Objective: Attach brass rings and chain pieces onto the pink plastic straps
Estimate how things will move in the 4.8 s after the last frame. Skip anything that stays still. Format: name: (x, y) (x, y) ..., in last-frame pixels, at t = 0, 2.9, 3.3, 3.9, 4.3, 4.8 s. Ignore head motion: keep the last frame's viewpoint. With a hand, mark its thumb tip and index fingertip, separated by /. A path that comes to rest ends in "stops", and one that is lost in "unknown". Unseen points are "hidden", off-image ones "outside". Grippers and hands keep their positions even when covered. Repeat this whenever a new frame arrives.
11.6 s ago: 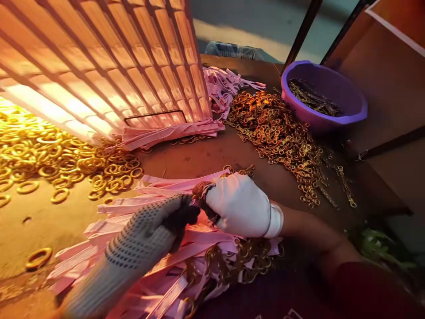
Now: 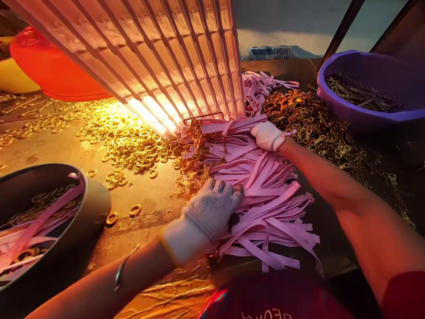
pile of pink straps: (256, 182) (250, 131) stops

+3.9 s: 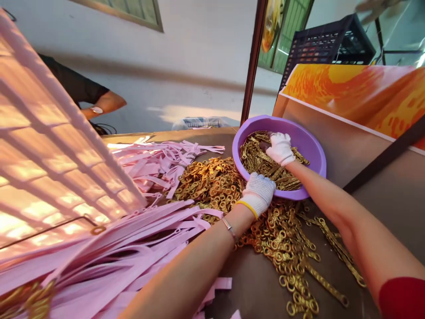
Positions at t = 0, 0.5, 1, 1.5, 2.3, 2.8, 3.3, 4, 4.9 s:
purple plastic basin: (279, 157) (278, 156) (279, 156) (275, 155) (276, 154) (267, 149) (272, 147) (273, 149) (268, 153)
handful of brass chain pieces: hidden hidden hidden hidden (259, 161) (261, 206) (266, 307) (274, 299) (274, 299)
handful of brass chain pieces: hidden hidden hidden hidden hidden hidden hidden (269, 167) (260, 165)
right hand: (260, 144)/(266, 136) (258, 131)/(263, 131) (253, 139)/(260, 135) unknown

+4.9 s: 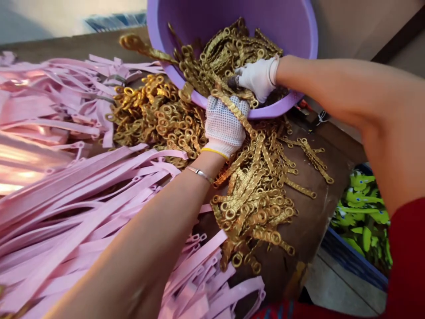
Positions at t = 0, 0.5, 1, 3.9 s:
purple plastic basin: (232, 46) (242, 37) (235, 39) hidden
handful of brass chain pieces: (227, 80) (237, 79) (244, 176) hidden
right hand: (259, 102)/(257, 88) (254, 94)/(251, 79) (256, 190)/(233, 164) unknown

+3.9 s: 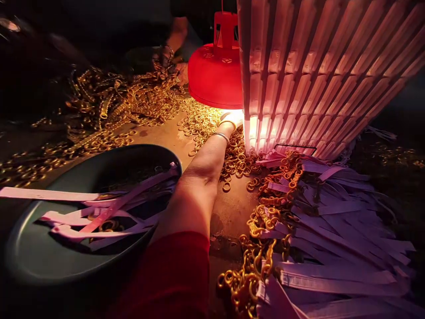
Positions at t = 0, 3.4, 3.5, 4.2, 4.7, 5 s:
handful of brass rings: hidden (288, 312) outside outside outside outside

